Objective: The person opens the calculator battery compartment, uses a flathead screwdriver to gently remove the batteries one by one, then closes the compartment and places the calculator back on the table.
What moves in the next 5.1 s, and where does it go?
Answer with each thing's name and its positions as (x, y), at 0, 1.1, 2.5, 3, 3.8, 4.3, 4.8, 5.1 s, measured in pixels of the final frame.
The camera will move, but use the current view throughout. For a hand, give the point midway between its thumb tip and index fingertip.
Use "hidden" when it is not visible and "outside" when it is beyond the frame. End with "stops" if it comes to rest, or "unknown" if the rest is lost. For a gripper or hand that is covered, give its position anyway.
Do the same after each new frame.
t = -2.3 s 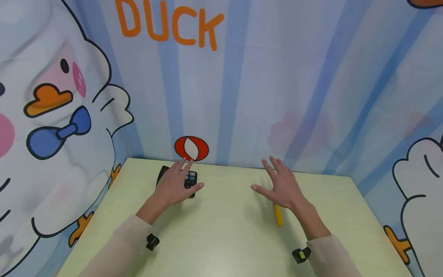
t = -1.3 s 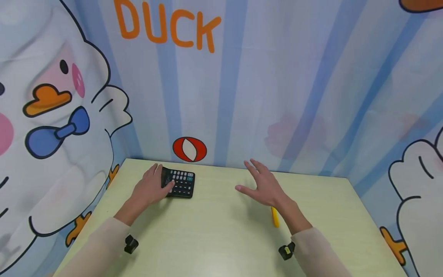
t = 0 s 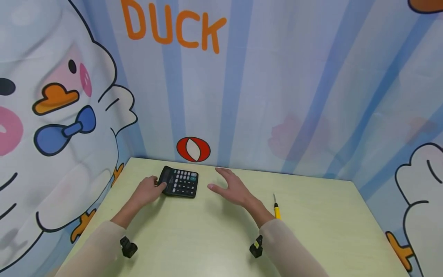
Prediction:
black calculator: (179, 182) (179, 183) (184, 183) (191, 179) (205, 179) (214, 182) (219, 181) (221, 182)
left hand: (165, 178) (166, 179) (168, 180) (175, 177) (188, 175) (197, 177) (203, 175) (205, 176)
right hand: (213, 174) (195, 181) (202, 178) (212, 175) (224, 176) (233, 177) (238, 176) (239, 176)

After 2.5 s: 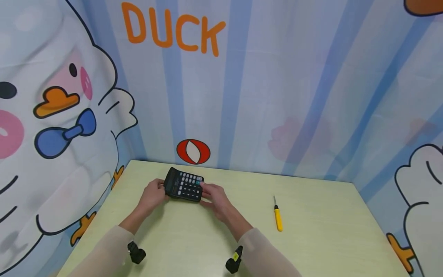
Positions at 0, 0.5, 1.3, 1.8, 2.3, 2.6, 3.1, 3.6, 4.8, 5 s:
black calculator: (183, 185) (191, 181) (205, 181) (214, 184) (219, 183) (221, 184) (224, 186) (223, 190) (226, 196) (226, 196)
left hand: (168, 182) (175, 179) (188, 177) (197, 179) (203, 177) (205, 178) (209, 180) (212, 186) stops
right hand: (202, 180) (212, 177) (224, 178) (233, 178) (238, 178) (239, 178) (241, 177) (239, 177) (240, 183) (240, 184)

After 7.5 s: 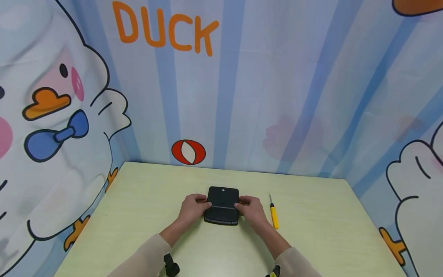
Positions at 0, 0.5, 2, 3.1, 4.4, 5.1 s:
left hand: (209, 196) (209, 194) (223, 199) stops
right hand: (235, 196) (236, 195) (221, 199) (221, 201) stops

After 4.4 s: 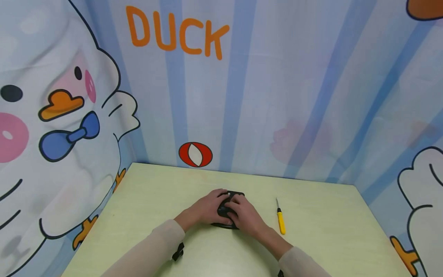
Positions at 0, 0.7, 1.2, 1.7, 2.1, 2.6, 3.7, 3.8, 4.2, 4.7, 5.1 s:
black battery cover: (225, 210) (225, 209) (228, 208) (233, 207) (238, 207) (244, 205) (253, 203) stops
right hand: (226, 204) (225, 206) (228, 205) (232, 203) (235, 202) (239, 201) (247, 198) (247, 198) (251, 197) stops

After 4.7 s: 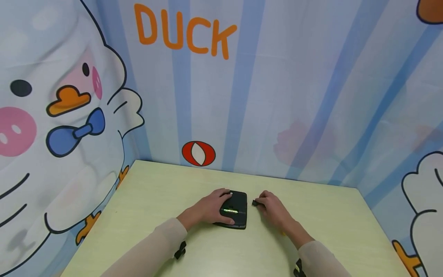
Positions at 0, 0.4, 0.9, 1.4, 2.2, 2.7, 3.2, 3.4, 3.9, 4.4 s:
right hand: (253, 199) (254, 200) (254, 200) (255, 200) (259, 201) (263, 204) (269, 206) (272, 208) (276, 211) (277, 214)

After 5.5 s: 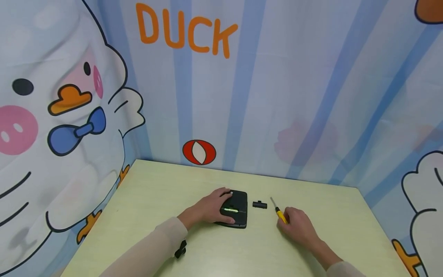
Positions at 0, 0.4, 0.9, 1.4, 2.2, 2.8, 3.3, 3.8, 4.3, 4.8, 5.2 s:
yellow-handled screwdriver: (280, 214) (281, 207) (281, 204) (281, 201) (277, 195) (271, 193) (265, 194) (257, 195) (251, 197) stops
right hand: (278, 213) (278, 206) (277, 202) (275, 197) (269, 189) (263, 188) (258, 189) (250, 190) (244, 193) (240, 194) (239, 195)

